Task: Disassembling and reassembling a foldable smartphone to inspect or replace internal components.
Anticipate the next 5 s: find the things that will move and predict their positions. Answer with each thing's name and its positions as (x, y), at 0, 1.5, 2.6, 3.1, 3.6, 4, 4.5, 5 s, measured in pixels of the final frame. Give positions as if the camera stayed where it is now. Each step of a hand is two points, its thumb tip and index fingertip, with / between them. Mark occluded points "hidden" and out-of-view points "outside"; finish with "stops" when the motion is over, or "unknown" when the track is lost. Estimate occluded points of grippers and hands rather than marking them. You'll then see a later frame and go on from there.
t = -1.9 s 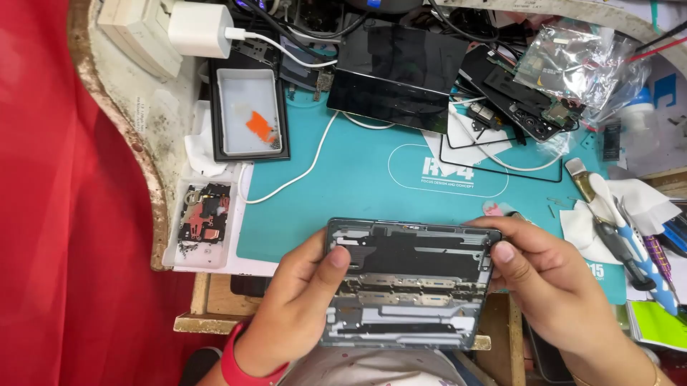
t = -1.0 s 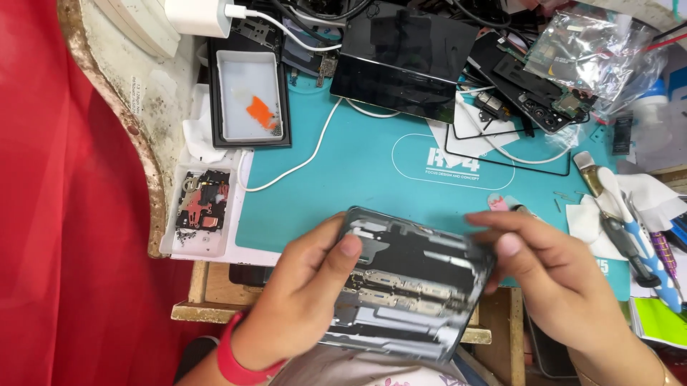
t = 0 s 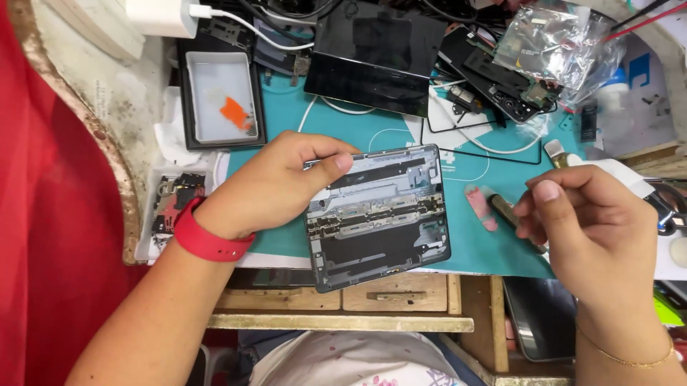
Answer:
foldable phone chassis: (376, 218) (380, 199) stops
black adhesive strip: (376, 253) (373, 234) (373, 234) (373, 238) (380, 242) (394, 243) (372, 266) (344, 282)
black adhesive strip: (367, 176) (380, 164) stops
left hand: (350, 160)/(362, 161) (350, 255)/(354, 182) (351, 254)/(355, 187) (351, 255)/(355, 188) (348, 256)/(381, 237) (347, 258)/(382, 237) (347, 257)/(382, 239) (339, 256)/(371, 231)
right hand: (543, 181)/(535, 197) (444, 237)/(448, 240) (447, 237)/(451, 246) (450, 234)/(444, 232) (434, 251)/(443, 229) (431, 267)/(434, 262) (403, 307)/(411, 314) (429, 317)/(456, 309)

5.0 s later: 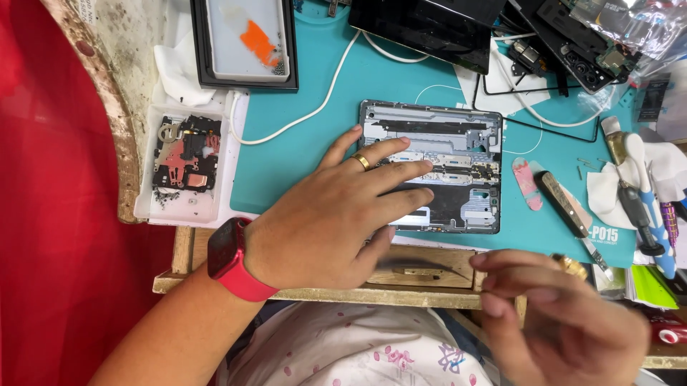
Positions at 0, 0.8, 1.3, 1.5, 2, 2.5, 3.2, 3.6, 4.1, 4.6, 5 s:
black adhesive strip: (424, 265) (484, 215) (427, 210) (438, 206) (415, 171) (408, 164) stops
left hand: (388, 230)/(426, 204) (424, 210)/(427, 191) (415, 215)/(426, 182) (413, 219)/(428, 175) (365, 194)/(379, 183) (375, 198)/(379, 181) (377, 199)/(381, 179) (378, 200)/(383, 178) (377, 198)/(386, 177) (384, 203)/(392, 185) (398, 205)/(402, 186)
right hand: (491, 303)/(532, 298) (547, 244)/(616, 238) (474, 280)/(516, 190) (449, 210)/(448, 213) (429, 173)/(436, 202) (426, 178)/(436, 204) (425, 179)/(433, 200) (425, 178)/(433, 200) (425, 180)/(431, 200) (425, 179)/(430, 199) (424, 179)/(427, 197)

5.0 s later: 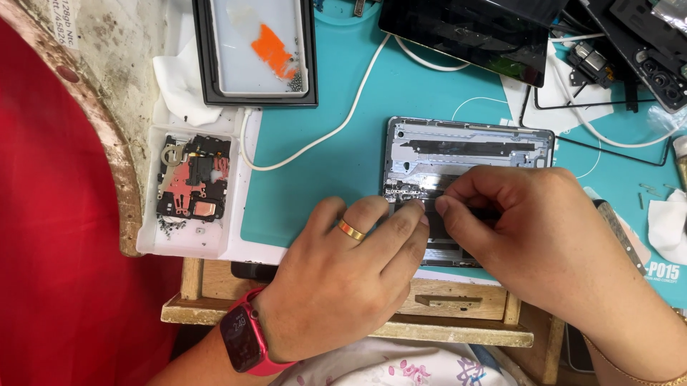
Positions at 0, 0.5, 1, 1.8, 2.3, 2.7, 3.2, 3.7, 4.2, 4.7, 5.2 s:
black adhesive strip: (432, 207) (431, 205) (429, 206) (430, 207) (446, 204) (442, 203) (441, 203) (462, 204) (471, 207) stops
left hand: (416, 247)/(420, 221) (413, 252)/(419, 220) (411, 253)/(418, 221) (406, 260)/(420, 223) (407, 252)/(417, 223) (408, 256)/(419, 222) (410, 256)/(417, 222) (406, 254)/(417, 223) (403, 250)/(418, 224) (403, 253)/(418, 227) (407, 255)/(438, 207)
right hand: (446, 205)/(448, 225) (445, 206)/(450, 220) (445, 206)/(453, 220) (441, 213)/(450, 212) (463, 201)/(482, 235) (459, 202)/(474, 219) (460, 203)/(475, 218) (514, 197)/(519, 204) (532, 209)/(559, 184) (531, 204)/(553, 179) (518, 204)/(541, 195)

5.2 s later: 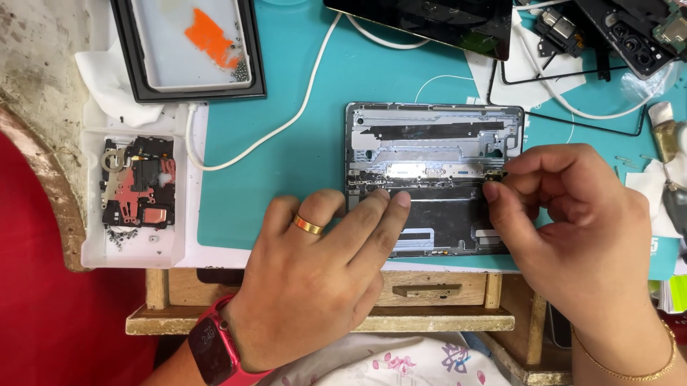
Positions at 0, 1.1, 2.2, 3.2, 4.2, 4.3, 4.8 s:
left hand: (378, 250)/(406, 198) (382, 256)/(405, 197) (372, 249)/(407, 196) (384, 252)/(397, 198) (398, 263)/(373, 210) stops
right hand: (494, 188)/(517, 176) (489, 188)/(513, 178) (515, 224)/(488, 190) (550, 152)/(537, 151) (393, 128)/(369, 135) (387, 126)/(365, 131) (395, 122)/(374, 131)

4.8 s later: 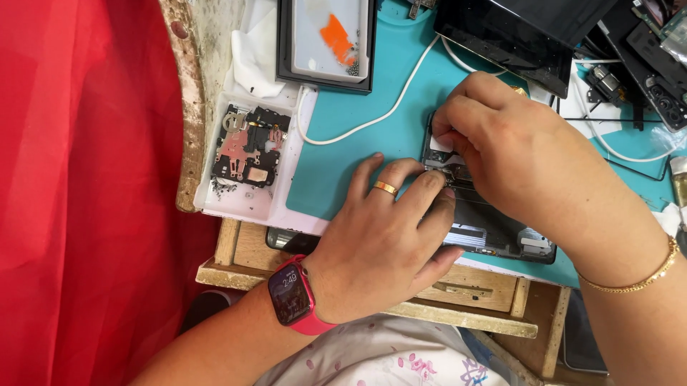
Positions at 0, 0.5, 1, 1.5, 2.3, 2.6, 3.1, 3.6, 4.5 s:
right hand: (469, 133)/(450, 137) (521, 126)/(512, 123) (566, 161)/(559, 153) (571, 165)/(555, 155) (566, 163)/(559, 155) (565, 162)/(559, 160) (566, 151)/(562, 151) (569, 151)/(573, 153) (555, 159)/(590, 130)

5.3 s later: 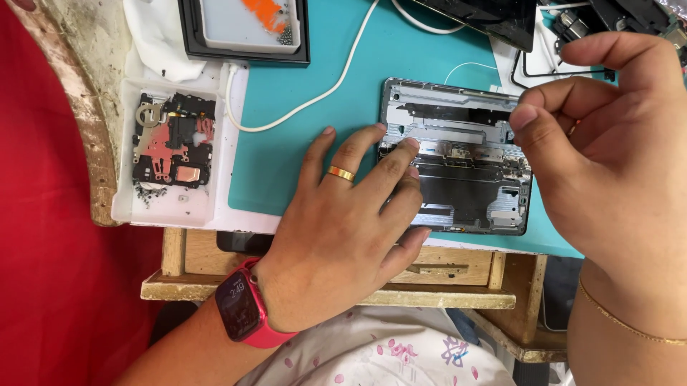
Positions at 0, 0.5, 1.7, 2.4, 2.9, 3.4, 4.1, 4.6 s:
black adhesive strip: (459, 114) (465, 126) (561, 295) (533, 279) (542, 289) (575, 252) (462, 149) (458, 150)
left hand: (426, 226)/(408, 190) (424, 227)/(408, 191) (504, 296)/(528, 254) (523, 306)/(518, 290) (506, 296)/(502, 291) (462, 303)/(436, 313) (357, 203)/(379, 192) (362, 199)/(388, 188)
right hand: (520, 110)/(572, 62) (530, 123)/(592, 68) (567, 301)/(634, 238) (522, 277)/(564, 231) (509, 284)/(553, 236) (538, 243)/(582, 194) (479, 149)/(485, 110) (472, 148)/(481, 106)

